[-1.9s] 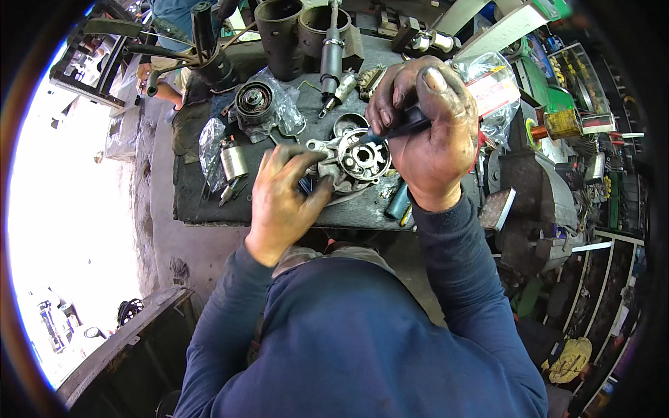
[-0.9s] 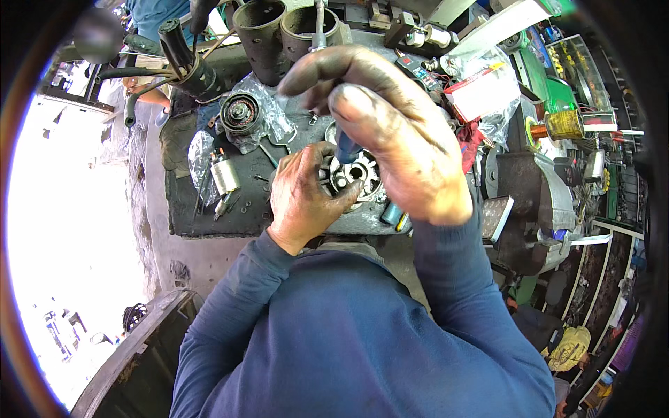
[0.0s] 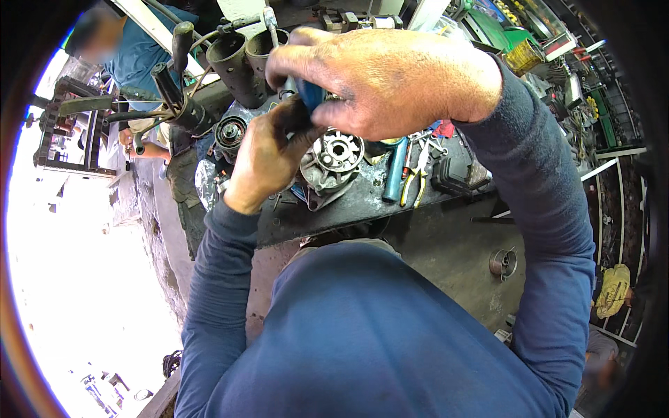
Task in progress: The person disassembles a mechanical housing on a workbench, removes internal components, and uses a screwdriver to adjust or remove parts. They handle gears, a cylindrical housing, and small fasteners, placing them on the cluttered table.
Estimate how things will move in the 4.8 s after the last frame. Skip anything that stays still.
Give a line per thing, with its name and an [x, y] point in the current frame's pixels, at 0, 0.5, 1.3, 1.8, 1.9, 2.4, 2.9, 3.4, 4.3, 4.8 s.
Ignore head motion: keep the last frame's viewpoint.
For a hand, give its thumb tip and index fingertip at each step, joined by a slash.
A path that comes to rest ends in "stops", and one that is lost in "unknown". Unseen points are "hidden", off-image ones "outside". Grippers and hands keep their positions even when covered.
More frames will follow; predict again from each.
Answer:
blue-handled screwdriver: [310, 96] [320, 105] [322, 88] [310, 103] [315, 102] [304, 82] [311, 93] [330, 88] [464, 200] [465, 198]
round cast aluminium housing: [332, 162] [332, 162] [332, 162] [332, 162] [332, 162] [330, 176] [324, 172] [327, 168] [331, 162] [325, 163]
left hand: [324, 132]/[311, 107] [344, 130]/[326, 86] [349, 123]/[342, 85] [342, 120]/[326, 90] [333, 133]/[320, 104] [317, 155]/[308, 139] [305, 161]/[298, 139] [308, 165]/[298, 147] [314, 151]/[306, 136] [369, 212]/[365, 204]
right hand: [296, 118]/[277, 79] [321, 88]/[325, 67] [308, 91]/[310, 61] [295, 84]/[325, 58] [306, 79]/[302, 59] [281, 74]/[283, 62] [287, 56]/[264, 69] [351, 10]/[281, 66] [493, 172]/[452, 179] [489, 184]/[444, 184]

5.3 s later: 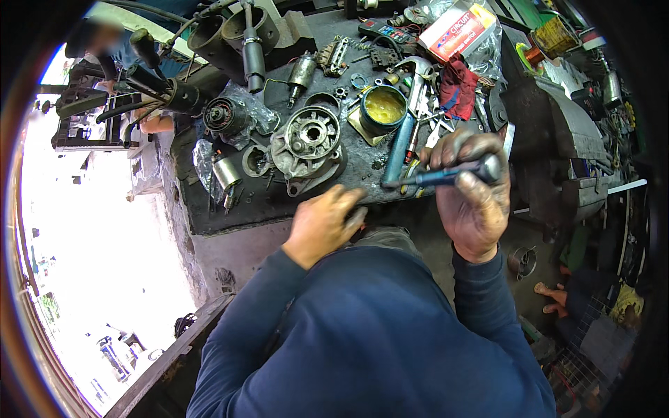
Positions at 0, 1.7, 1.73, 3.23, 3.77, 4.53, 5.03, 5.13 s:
blue-handled screwdriver: [444, 177] [343, 76] [344, 77] [459, 200] [300, 167] [278, 150] [276, 82] [270, 83]
left hand: [358, 209]/[354, 189] [303, 159]/[284, 130] [303, 160]/[284, 131] [368, 177]/[365, 163] [303, 187]/[277, 156] [320, 174]/[304, 140] [322, 169]/[298, 134] [321, 170]/[298, 134]
right hand: [462, 180]/[465, 151] [358, 27]/[355, 27] [359, 26]/[356, 28] [491, 189]/[493, 173] [438, 235]/[378, 228] [323, 246]/[321, 226] [250, 6]/[249, 30] [235, 18]/[234, 39]

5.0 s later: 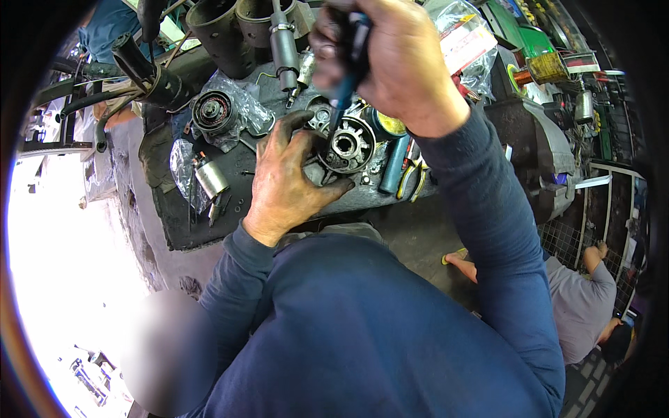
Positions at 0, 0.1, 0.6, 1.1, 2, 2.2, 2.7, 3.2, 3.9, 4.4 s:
blue-handled screwdriver: [345, 89] [333, 86] [347, 87] [378, 83] [277, 103] [320, 105] [359, 161] [355, 170] [367, 104] [449, 132]
round cast aluminium housing: [343, 152] [342, 150] [341, 151] [341, 152] [337, 151] [336, 149] [335, 147] [337, 147] [336, 150] [328, 150]
left hand: [341, 179]/[318, 141] [341, 181]/[318, 141] [338, 186]/[320, 139] [340, 188]/[326, 138] [342, 185]/[308, 120] [339, 184]/[306, 132] [334, 183]/[317, 147] [340, 182]/[325, 145] [336, 179]/[317, 144] [327, 179]/[309, 133]
right hand: outside/[329, 18] outside/[296, 21] outside/[310, 20] outside/[357, 8] [182, 47]/[214, 70] [256, 5]/[285, 65] [450, 80]/[407, 119] [450, 147]/[404, 168] [316, 57]/[283, 43] [433, 89]/[439, 82]

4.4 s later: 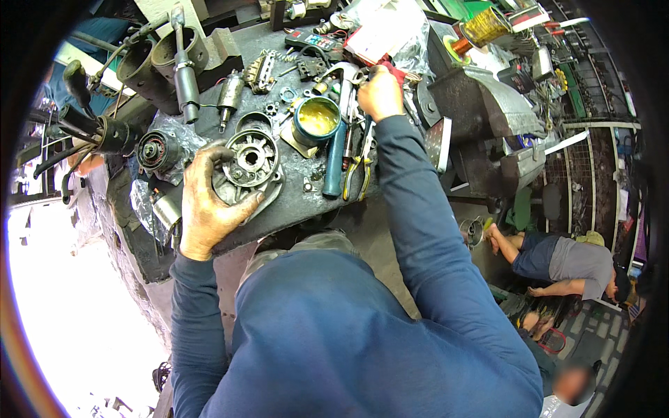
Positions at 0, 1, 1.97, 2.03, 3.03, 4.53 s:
blue-handled screwdriver: [369, 119] [384, 117] stops
round cast aluminium housing: [248, 167] [264, 167] [262, 170] [261, 169] [255, 171] [250, 172]
yellow-handled long-nose pliers: [361, 162] [360, 189] [262, 152] [261, 150] [264, 122] [372, 184]
left hand: [256, 194]/[229, 155] [263, 203]/[248, 127] [277, 192]/[249, 163] [276, 192]/[249, 166] [270, 184]/[227, 151] [305, 202]/[304, 205]
right hand: [367, 81]/[373, 73] [378, 191]/[369, 195] [335, 110]/[321, 98] [332, 110]/[319, 98] [310, 65]/[306, 61] [360, 190]/[360, 195]

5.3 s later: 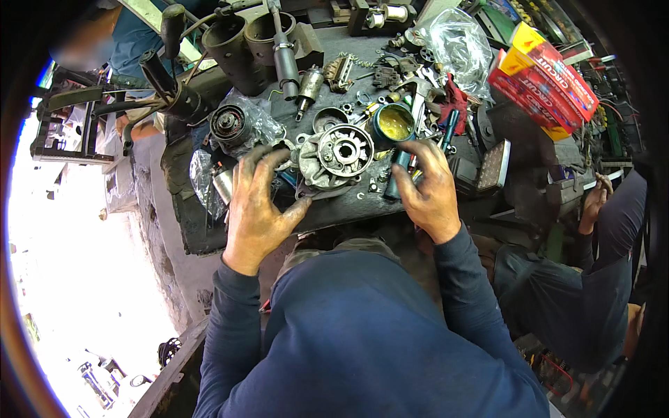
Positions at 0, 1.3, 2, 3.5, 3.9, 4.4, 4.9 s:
round cast aluminium housing: [334, 158] [326, 159] [324, 159] [323, 144] [325, 148] [323, 145] hidden
steel multi-way socket wrench: hidden [437, 148] [428, 172] [320, 184] [332, 174] [323, 169] [341, 226]
left hand: [299, 197]/[286, 156] [324, 205]/[267, 146] [329, 213]/[286, 150] [311, 195]/[322, 152] [323, 205]/[319, 180] [312, 200]/[312, 184] [337, 188]/[337, 169]
right hand: [399, 171]/[405, 148] [427, 145]/[425, 140] [426, 162]/[449, 136] [313, 245]/[310, 228] [337, 230]/[319, 205] [271, 213]/[261, 183] [290, 192]/[291, 180]

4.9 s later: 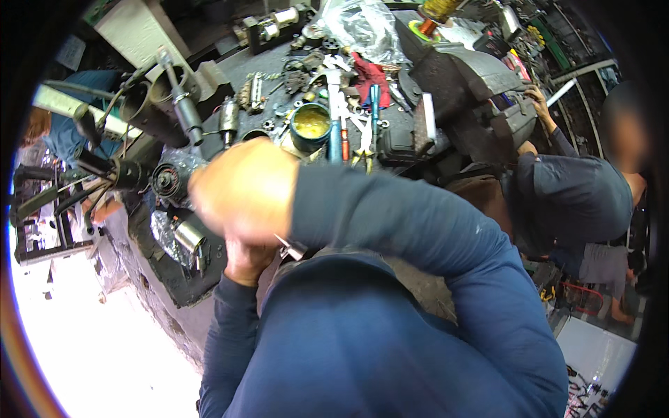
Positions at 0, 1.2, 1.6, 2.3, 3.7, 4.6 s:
round cast aluminium housing: hidden [252, 182] [240, 159] [240, 170] [249, 182] [242, 175]
steel multi-way socket wrench: [280, 240] [231, 218] [198, 237] [247, 211] [238, 207] [252, 219]
left hand: [272, 206]/[267, 188] [258, 226]/[254, 216] [267, 219]/[261, 207] [270, 213]/[264, 200] [253, 218]/[256, 204] [269, 216]/[260, 194]
right hand: [222, 227]/[222, 216] [227, 264]/[222, 251] [222, 245]/[231, 236] [240, 214]/[245, 220] [250, 267]/[240, 256] [255, 201]/[239, 198]

